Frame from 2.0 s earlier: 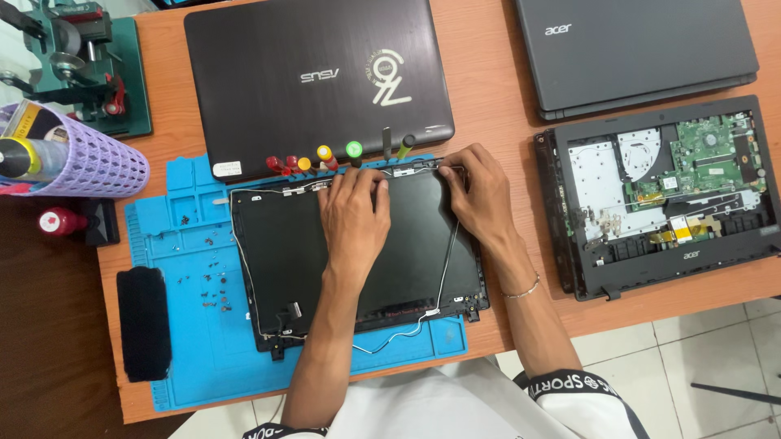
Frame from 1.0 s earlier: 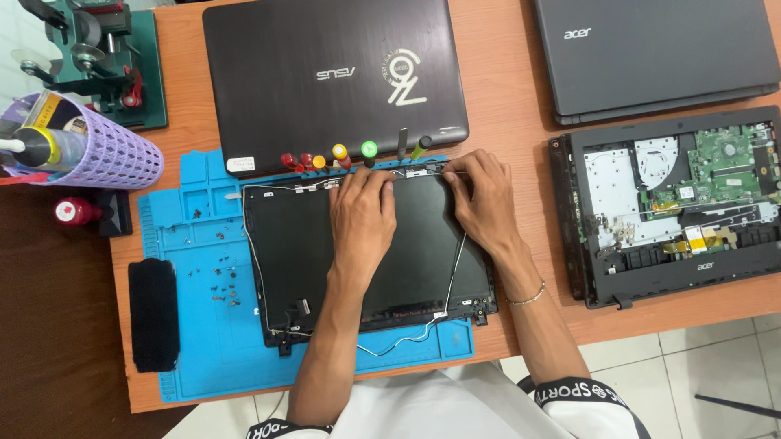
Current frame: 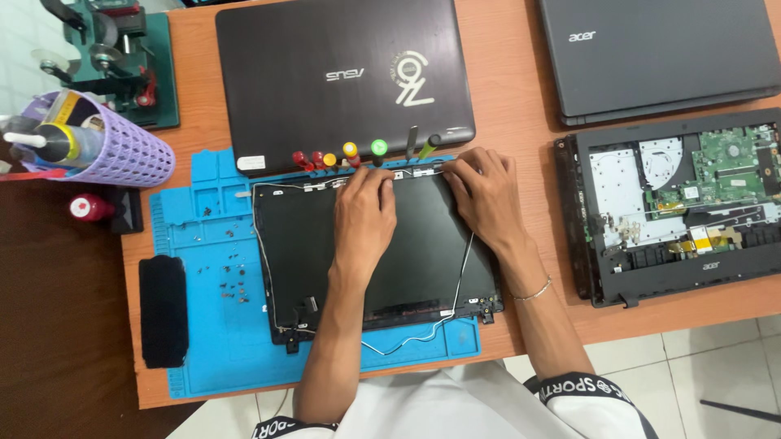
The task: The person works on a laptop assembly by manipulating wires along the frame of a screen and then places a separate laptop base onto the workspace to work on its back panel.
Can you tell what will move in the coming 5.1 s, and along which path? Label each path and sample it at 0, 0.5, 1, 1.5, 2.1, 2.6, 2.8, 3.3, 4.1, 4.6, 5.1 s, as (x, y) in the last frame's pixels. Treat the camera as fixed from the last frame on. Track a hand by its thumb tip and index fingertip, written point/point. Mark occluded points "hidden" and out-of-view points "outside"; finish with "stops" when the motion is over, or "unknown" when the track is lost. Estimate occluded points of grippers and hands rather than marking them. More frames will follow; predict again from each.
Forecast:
thin white antenna wire: (467, 250) (467, 250) (465, 255) (465, 254) (457, 258) (457, 266) (464, 225) (462, 225) (458, 220) (450, 268) (432, 257)
left hand: (389, 184)/(391, 178) (371, 183)/(374, 180) (357, 183)/(359, 179) (343, 184)/(345, 180) (311, 181)/(314, 177) (304, 179)/(309, 175) (304, 181)/(308, 178) (278, 184)/(284, 176) (314, 193)/(310, 188) (312, 203)/(307, 200) (245, 240)/(242, 227)
right hand: (448, 176)/(445, 168) (431, 181)/(429, 174) (421, 182)/(422, 177) (414, 184)/(412, 175) (405, 192)/(404, 187) (387, 187)/(385, 177) (383, 182)/(381, 176) (383, 181)/(382, 176) (385, 186)/(380, 174) (414, 188)/(408, 178) (419, 199)/(411, 179)

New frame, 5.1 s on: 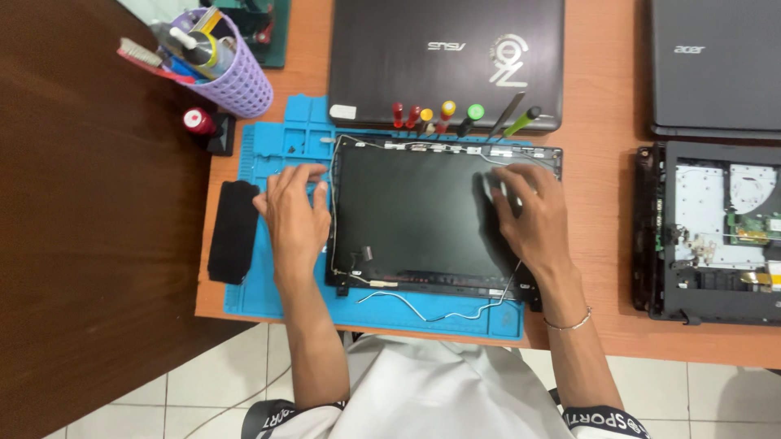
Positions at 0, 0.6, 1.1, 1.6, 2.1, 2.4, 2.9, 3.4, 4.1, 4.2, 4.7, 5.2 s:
thin white antenna wire: (516, 265) (516, 265) (516, 265) (516, 265) (516, 265) (516, 265) (516, 265) (526, 268) (507, 265) (505, 259) (496, 268) (501, 268)
left hand: (324, 186)/(324, 174) (333, 252)/(340, 242) (330, 260)/(338, 250) (364, 263)/(369, 255) (364, 253)/(372, 247) (368, 252)/(374, 245) (403, 257)/(402, 252) (475, 330)/(471, 309) (442, 271)/(433, 269) (427, 249)/(419, 249) (444, 222)/(445, 217) (436, 227)/(444, 220)
right hand: (496, 191)/(496, 169) (361, 283)/(345, 254) (375, 265)/(373, 254) (397, 264)/(393, 248) (399, 277)/(396, 252) (407, 273)/(405, 247) (489, 262)/(464, 245) (535, 278)/(516, 264) (516, 262)/(515, 254) (515, 261)/(515, 252) (505, 262)/(508, 255) (513, 256)/(517, 243)

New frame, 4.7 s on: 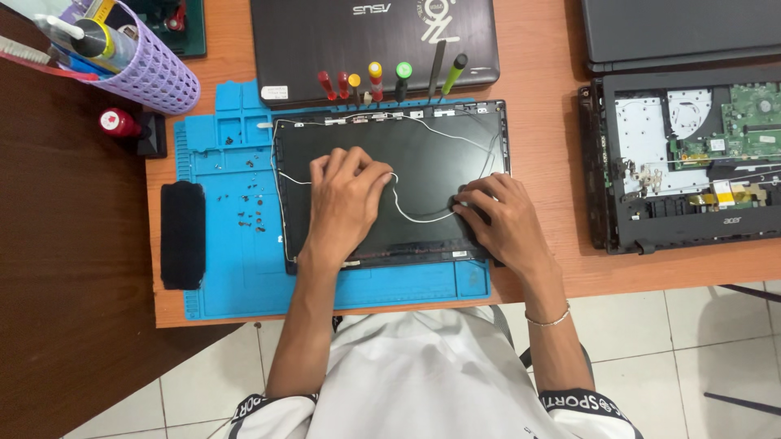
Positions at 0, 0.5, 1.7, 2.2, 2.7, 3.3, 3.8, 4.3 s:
laptop screen assembly: (394, 187) (394, 187) (394, 187) (388, 190) (391, 189) (394, 196) (443, 199) (611, 226)
thin white antenna wire: (447, 216) (454, 216) (562, 235) stops
left hand: (388, 178)/(389, 174) (382, 186)/(389, 177) (270, 223)/(268, 215) (267, 223)/(270, 213) (278, 221)/(273, 214) (274, 222)/(273, 217) (300, 215)/(298, 207) (454, 211)/(448, 203)
right hand: (458, 209)/(460, 200) (464, 201)/(466, 186) (495, 175)/(517, 143) (502, 183)/(507, 155) (503, 187)/(507, 158) (507, 194)/(512, 165) (580, 205)/(590, 172) (746, 259)/(773, 232)

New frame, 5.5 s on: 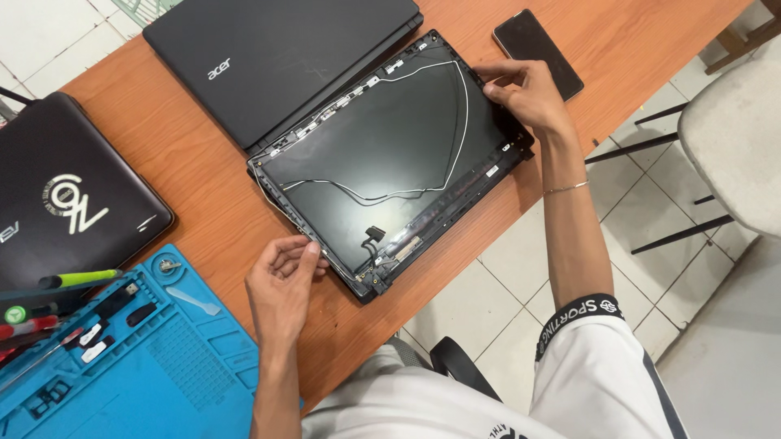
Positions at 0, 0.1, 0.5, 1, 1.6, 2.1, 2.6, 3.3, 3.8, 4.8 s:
laptop screen assembly: (390, 162) (390, 160) (388, 162) (391, 157) (390, 158) (390, 160) (387, 161) (402, 165) (390, 157) (395, 120)
left hand: (314, 246)/(311, 241) (313, 246)/(312, 242) (316, 243)/(312, 243) (306, 239)/(280, 212) (315, 236)/(285, 210) (313, 239)/(285, 211) (318, 239)/(285, 211) (294, 229)/(253, 200) (304, 232)/(263, 212) (295, 196)/(263, 179)
right hand: (487, 89)/(477, 66) (486, 88)/(478, 65) (482, 86)/(480, 69) (482, 83)/(476, 57) (492, 73)/(476, 60) (493, 76)/(477, 64) (495, 74)/(473, 62) (471, 86)/(466, 53) (472, 67)/(472, 49) (482, 31)/(476, 10)

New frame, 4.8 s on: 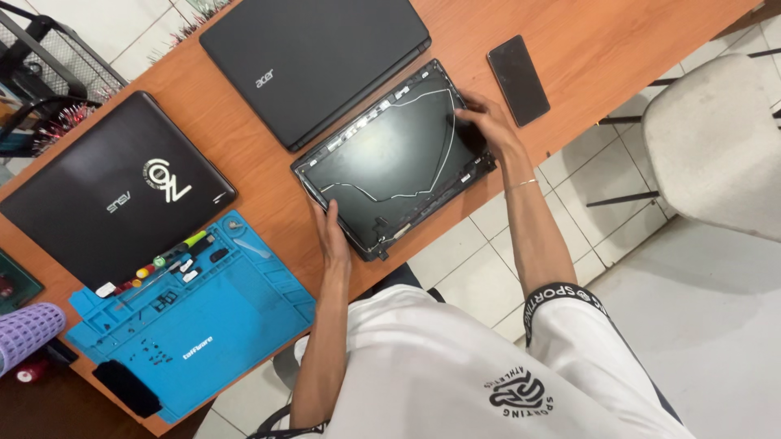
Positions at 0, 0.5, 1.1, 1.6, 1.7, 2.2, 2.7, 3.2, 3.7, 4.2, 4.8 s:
closed dark gray Acer laptop: (316, 55) (316, 55) (316, 55) (316, 55) (316, 55) (317, 52) (316, 54) (316, 59) (316, 56) (286, 93) (234, 174)
left hand: (333, 201)/(312, 183) (327, 189)/(313, 175) (302, 186)/(281, 173) (279, 138)/(289, 149) (279, 127)/(277, 123) (256, 84)/(231, 81) (251, 77)/(235, 82) (248, 77)/(229, 78) (245, 85)/(215, 74) (184, 123)/(178, 125) (74, 298)/(114, 289)
right hand: (454, 112)/(456, 88) (450, 111)/(455, 84) (443, 109)/(450, 76) (411, 53)/(409, 59) (395, 51)/(394, 42) outside outside (368, 1)/outside outside (337, 37)/(345, 10) (283, 89)/(275, 91)

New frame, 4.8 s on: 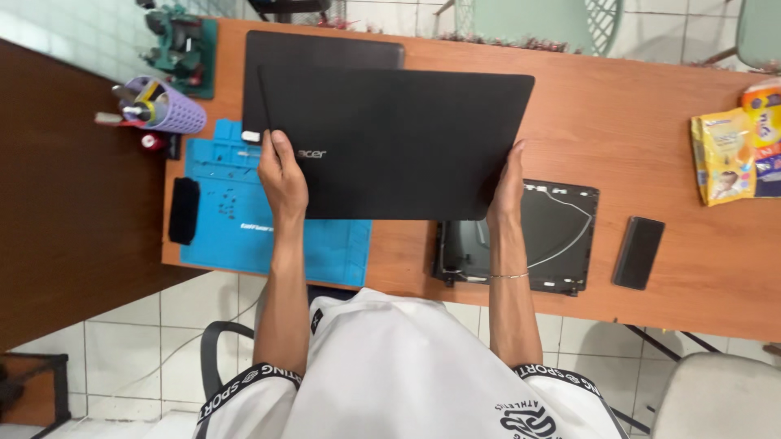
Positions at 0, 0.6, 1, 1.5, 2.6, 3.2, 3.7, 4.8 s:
closed dark gray Acer laptop: (395, 144) (323, 208) (303, 220) (328, 243) (326, 222) stops
left hand: (279, 136)/(290, 149) (193, 182)/(207, 184) (182, 220)/(190, 179) (251, 240)/(244, 222) (261, 217)/(246, 208) (271, 216)/(251, 211) (272, 218)/(250, 211) (281, 224)/(249, 203)
right hand: (523, 143)/(500, 133) (429, 206)/(410, 186) (375, 233)/(394, 195) (373, 239)/(401, 227) (371, 218)/(387, 201) (375, 217)/(391, 204) (373, 222)/(388, 204) (373, 234)/(388, 208)

